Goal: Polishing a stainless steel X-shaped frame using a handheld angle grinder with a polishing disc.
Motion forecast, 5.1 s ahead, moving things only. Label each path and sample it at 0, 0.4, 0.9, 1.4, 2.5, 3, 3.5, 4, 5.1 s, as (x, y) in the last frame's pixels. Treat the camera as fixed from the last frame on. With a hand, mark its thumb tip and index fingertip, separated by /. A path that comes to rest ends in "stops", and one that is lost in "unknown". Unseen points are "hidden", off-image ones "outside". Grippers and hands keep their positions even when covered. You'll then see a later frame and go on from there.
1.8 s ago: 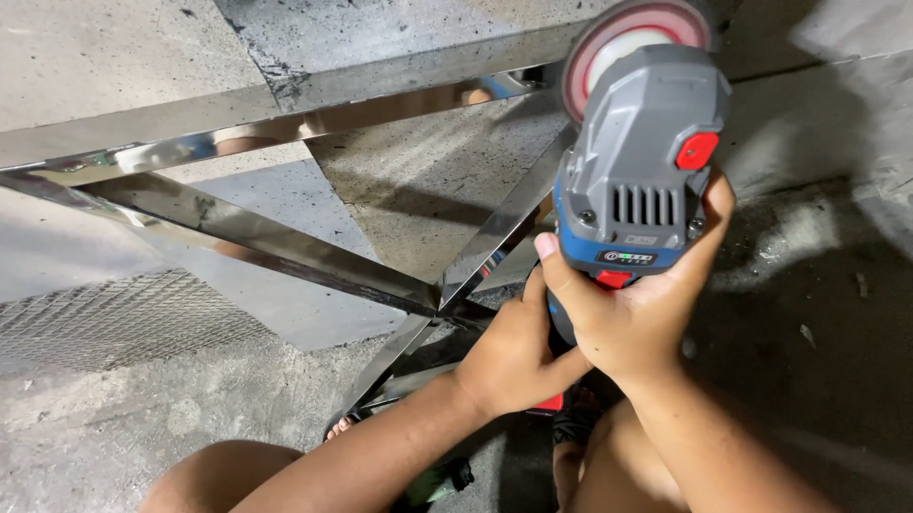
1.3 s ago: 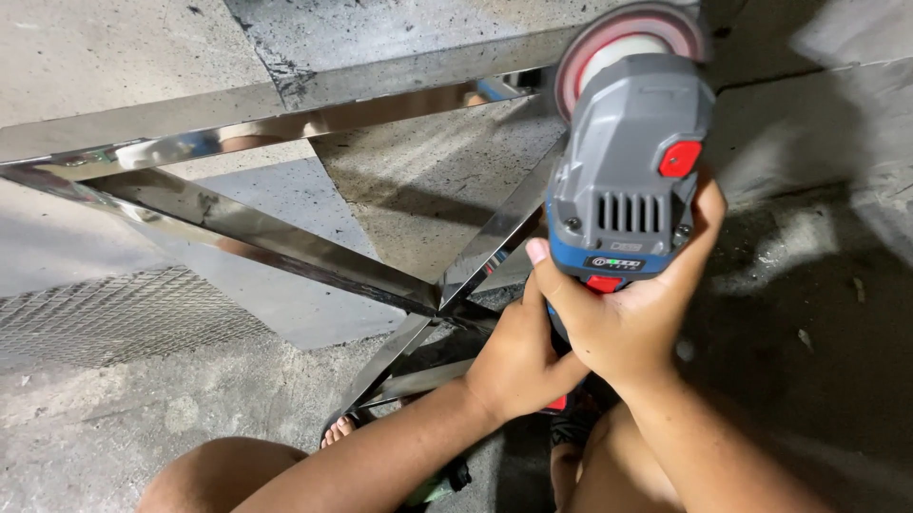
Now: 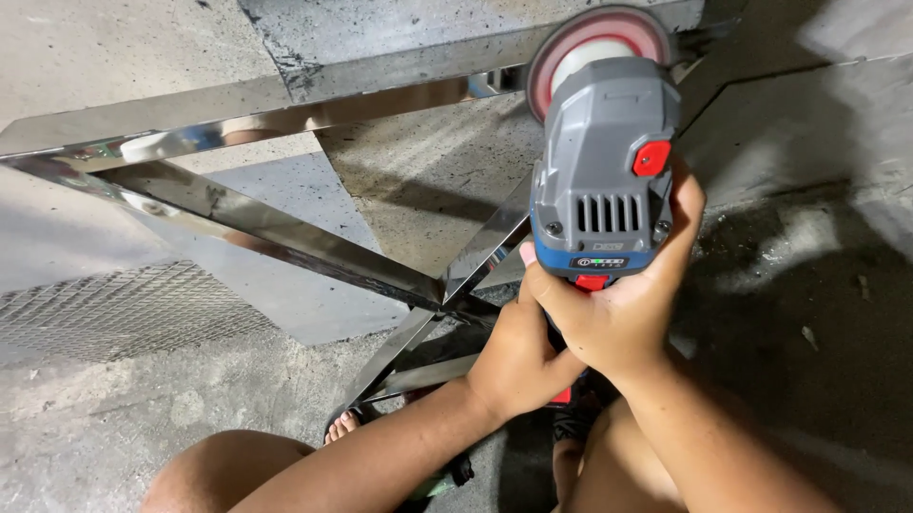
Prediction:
blue and gray angle grinder: (602, 221) (624, 212) (619, 217) (612, 224) (565, 237) (591, 239) (596, 224) (612, 215) (605, 214)
left hand: (588, 342)/(565, 277) (593, 345)/(564, 270) (586, 347)/(561, 266) (589, 345)/(560, 269) (576, 350)/(564, 297) (581, 353)/(559, 283) (584, 348)/(556, 275) (584, 346)/(557, 268) (581, 344)/(550, 271)
right hand: (541, 256)/(656, 163) (554, 246)/(671, 158) (549, 249)/(673, 163) (546, 256)/(658, 170) (515, 272)/(608, 178) (533, 274)/(643, 181) (533, 258)/(650, 176) (542, 252)/(659, 172) (534, 252)/(646, 165)

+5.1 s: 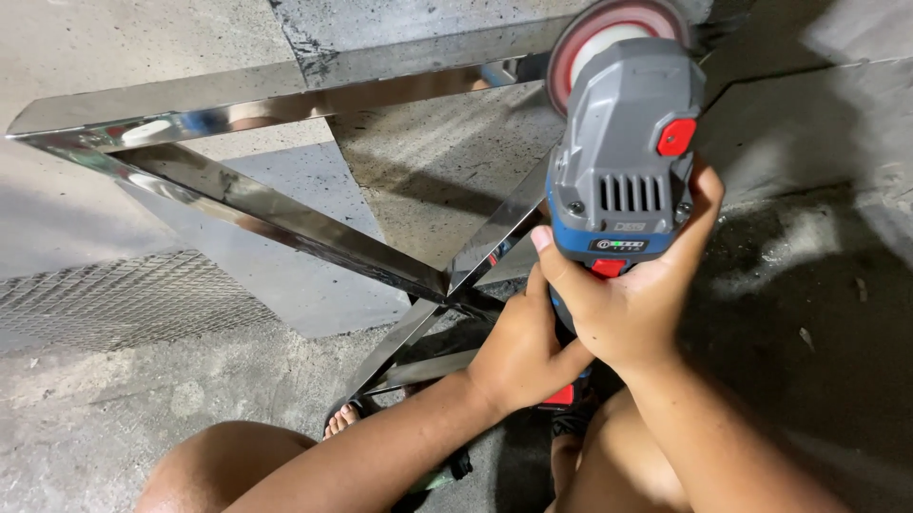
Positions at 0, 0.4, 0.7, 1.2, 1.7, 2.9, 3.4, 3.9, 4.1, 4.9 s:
blue and gray angle grinder: (622, 205) (603, 206) (610, 204) (678, 189) (730, 176) (728, 173) (766, 168) (754, 171) (764, 168) (756, 171)
left hand: (593, 336)/(562, 263) (593, 329)/(562, 265) (594, 328)/(563, 259) (624, 329)/(581, 282) (652, 321)/(609, 274) (651, 313)/(610, 262) (661, 315)/(627, 245) (660, 313)/(619, 249) (661, 314)/(622, 238) (668, 311)/(626, 250)
right hand: (551, 241)/(669, 154) (542, 244)/(645, 152) (549, 243)/(649, 152) (598, 227)/(718, 141) (644, 207)/(775, 135) (643, 205)/(788, 124) (680, 194)/(812, 136) (662, 200)/(808, 128) (675, 197)/(818, 131) (670, 198)/(809, 135)

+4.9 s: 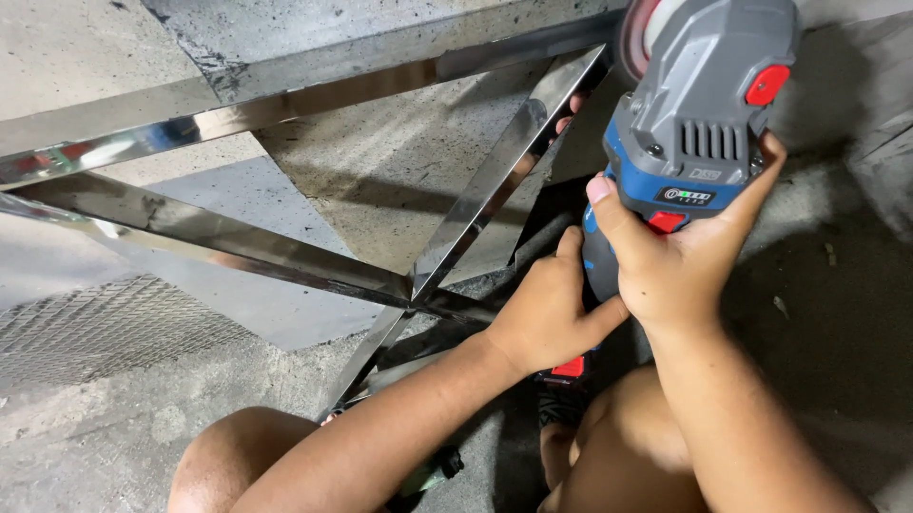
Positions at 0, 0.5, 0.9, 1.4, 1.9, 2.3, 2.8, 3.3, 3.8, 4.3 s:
blue and gray angle grinder: (690, 158) (680, 162) (694, 159) (676, 167) (687, 159) (676, 162) (675, 164) (681, 160) (654, 167) (670, 159)
left hand: (623, 303)/(582, 244) (625, 302)/(587, 258) (627, 305)/(583, 247) (625, 303)/(589, 259) (628, 305)/(589, 260) (628, 301)/(590, 254) (625, 304)/(593, 256) (625, 302)/(585, 266) (618, 300)/(581, 241) (619, 302)/(583, 266)
right hand: (610, 192)/(729, 121) (607, 191)/(736, 121) (616, 192)/(733, 124) (601, 198)/(727, 121) (615, 187)/(740, 122) (599, 201)/(721, 112) (601, 194)/(735, 119) (600, 194)/(725, 120) (582, 201)/(711, 115) (594, 191)/(723, 121)

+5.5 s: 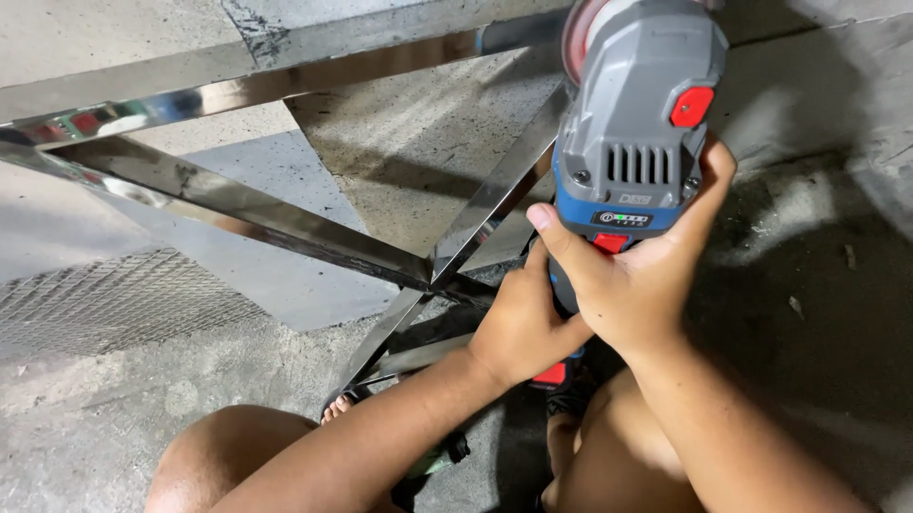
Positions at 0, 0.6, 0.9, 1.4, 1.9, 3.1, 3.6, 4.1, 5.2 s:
blue and gray angle grinder: (629, 180) (720, 162) (713, 171) (739, 145) (737, 137) (731, 128) (724, 127) (714, 136) (735, 138)
left hand: (593, 314)/(561, 244) (634, 306)/(615, 246) (620, 311)/(621, 247) (642, 291)/(630, 231) (648, 285)/(621, 230) (650, 282)/(617, 228) (642, 277)/(609, 221) (644, 279)/(613, 225) (657, 278)/(623, 229)
right hand: (549, 217)/(682, 129) (766, 188)/(733, 118) (779, 200)/(678, 127) (814, 169)/(703, 108) (813, 157)/(705, 104) (803, 148)/(697, 102) (800, 149)/(683, 97) (782, 152)/(680, 109) (812, 157)/(698, 109)

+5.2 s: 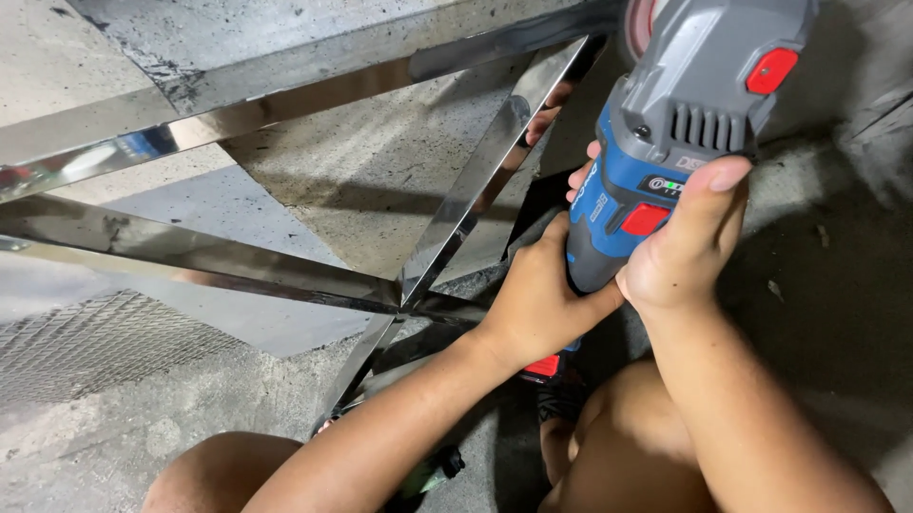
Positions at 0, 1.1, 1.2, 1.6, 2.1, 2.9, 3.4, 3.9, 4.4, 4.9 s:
blue and gray angle grinder: (679, 150) (665, 162) (674, 161) (670, 161) (675, 155) (631, 165) (637, 157) (646, 153) (605, 171) (630, 159)
right hand: (742, 174)/(641, 124) (729, 184)/(626, 131) (739, 180)/(636, 127) (718, 178)/(639, 135) (732, 172)/(634, 130) (678, 182)/(601, 138) (688, 173)/(599, 132) (698, 170)/(606, 138) (647, 194)/(583, 143) (683, 177)/(591, 145)

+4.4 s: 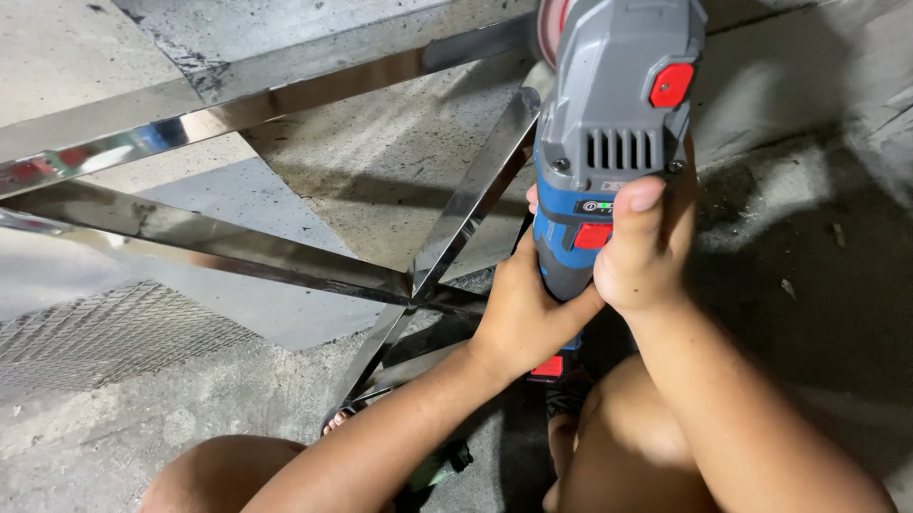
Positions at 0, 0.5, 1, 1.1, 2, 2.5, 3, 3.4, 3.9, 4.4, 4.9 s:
blue and gray angle grinder: (605, 170) (631, 158) (610, 169) (602, 170) (623, 162) (593, 169) (593, 172) (627, 160) (618, 165) (609, 170) (657, 155)
right hand: (644, 192)/(583, 141) (680, 176)/(591, 143) (636, 181)/(621, 103) (627, 185)/(613, 103) (663, 179)/(593, 138) (615, 183)/(611, 100) (623, 194)/(577, 127) (669, 177)/(589, 142) (649, 176)/(587, 134) (639, 191)/(577, 142) (698, 174)/(614, 130)

